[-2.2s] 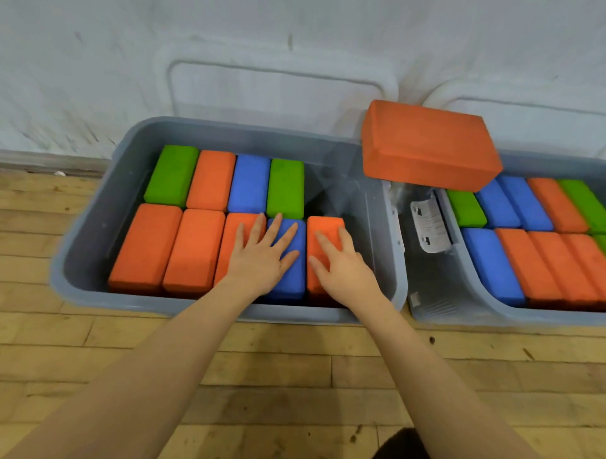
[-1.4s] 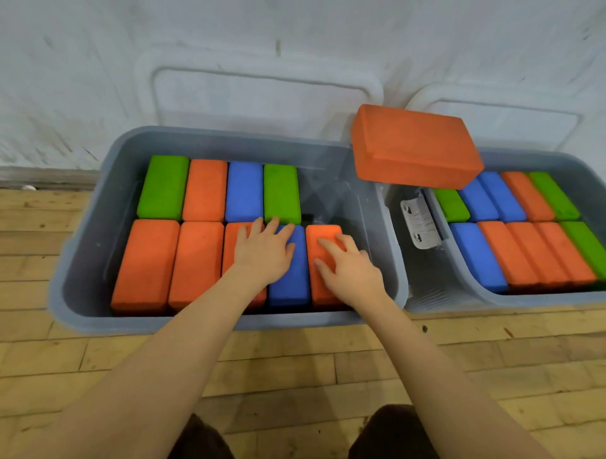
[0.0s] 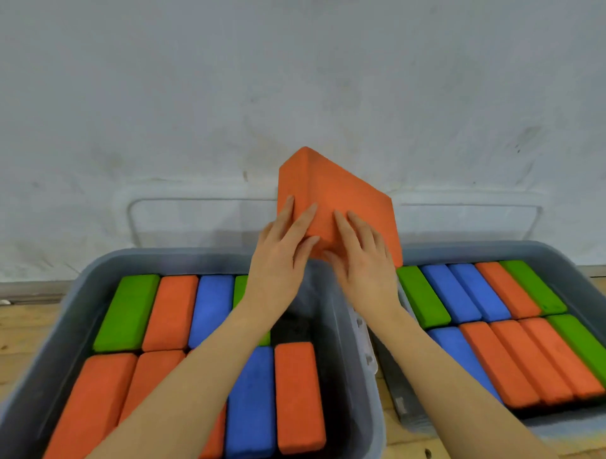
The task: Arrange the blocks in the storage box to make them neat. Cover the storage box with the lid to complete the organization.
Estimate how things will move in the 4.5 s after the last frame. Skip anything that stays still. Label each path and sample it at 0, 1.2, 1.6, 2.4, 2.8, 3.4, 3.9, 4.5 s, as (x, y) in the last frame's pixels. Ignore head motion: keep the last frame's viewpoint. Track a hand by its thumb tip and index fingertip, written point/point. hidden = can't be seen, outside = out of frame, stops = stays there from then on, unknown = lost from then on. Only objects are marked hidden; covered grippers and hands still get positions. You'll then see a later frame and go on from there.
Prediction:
orange foam block: (336, 208) (274, 280) (292, 295) (292, 293) (290, 296) (282, 302) stops
left hand: (316, 236)/(314, 204) (274, 305)/(262, 275) (291, 324)/(280, 301) (261, 315)/(255, 292) (257, 316)/(254, 293) (256, 315)/(253, 294) (255, 310)/(251, 291) (268, 220)/(257, 190)
right hand: (323, 249)/(337, 215) (288, 318)/(303, 261) (302, 324)/(305, 291) (264, 312)/(291, 270) (281, 316)/(291, 277) (275, 309)/(284, 289) (273, 312)/(279, 287) (294, 223)/(303, 188)

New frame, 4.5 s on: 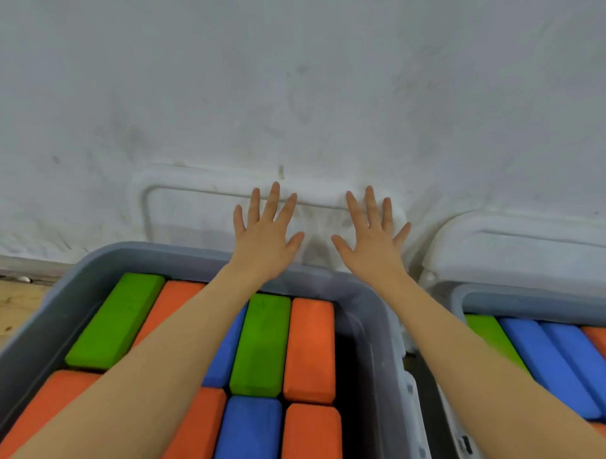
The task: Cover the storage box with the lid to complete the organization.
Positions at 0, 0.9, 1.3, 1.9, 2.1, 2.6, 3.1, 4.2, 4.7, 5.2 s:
white plastic box lid: (270, 225) (269, 200) (219, 71) (204, 380) (209, 406) (198, 426) (197, 418) (187, 418) (178, 414) (167, 422)
left hand: (301, 228)/(291, 188) (301, 148)/(298, 115) outside (336, 149)/(361, 120) (335, 234)/(347, 218) (305, 287)/(303, 263) (318, 343)/(307, 299) (365, 444)/(356, 359) (335, 394)/(329, 337) (352, 408)/(348, 354)
right hand: (333, 235)/(350, 192) (362, 160)/(369, 126) outside (460, 154)/(439, 124) (408, 247)/(405, 216) (344, 332)/(350, 298) (355, 349)/(370, 312) (423, 342)/(426, 314) (382, 350)/(391, 316) (393, 399)/(430, 378)

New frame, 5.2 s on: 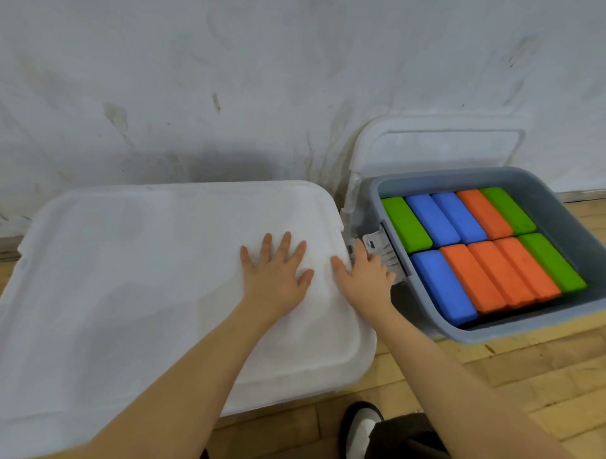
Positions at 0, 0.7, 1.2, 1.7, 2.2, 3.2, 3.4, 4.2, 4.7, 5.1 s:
white plastic box lid: (437, 148) (437, 148) (437, 148) (437, 148) (437, 148) (437, 148) (437, 148) (435, 151) (543, 79) (576, 128)
left hand: (309, 267)/(302, 237) (303, 264)/(301, 237) (97, 259)/(75, 229) (31, 277)/outside (7, 289)/outside (408, 156)/(398, 137) (431, 150)/(421, 123) (441, 135)/(451, 113) outside outside
right hand: (335, 256)/(359, 240) (343, 259)/(347, 238) (166, 250)/(164, 228) (69, 277)/(79, 248) (74, 278)/(77, 249) (442, 156)/(442, 137) (458, 149)/(469, 117) (476, 141)/(491, 121) outside outside

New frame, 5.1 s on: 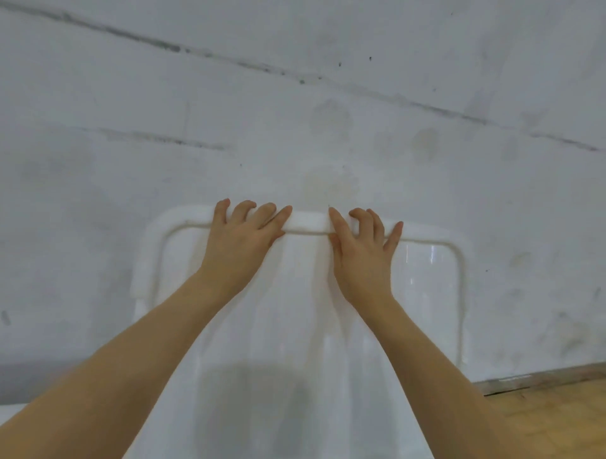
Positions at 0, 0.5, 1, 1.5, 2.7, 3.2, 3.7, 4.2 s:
white plastic box lid: (298, 345) outside outside outside outside stops
left hand: (277, 226)/(281, 206) (278, 341)/(277, 334) (265, 380)/(262, 366) (356, 420)/(352, 396) (409, 451)/(397, 416) (364, 426)/(356, 398) outside/(170, 445) outside/(147, 455)
right hand: (339, 233)/(336, 211) (320, 344)/(316, 324) (301, 401)/(300, 379) (410, 426)/(408, 402) (427, 441)/(434, 445) (399, 434)/(407, 416) (226, 457)/(228, 428) outside/(202, 457)

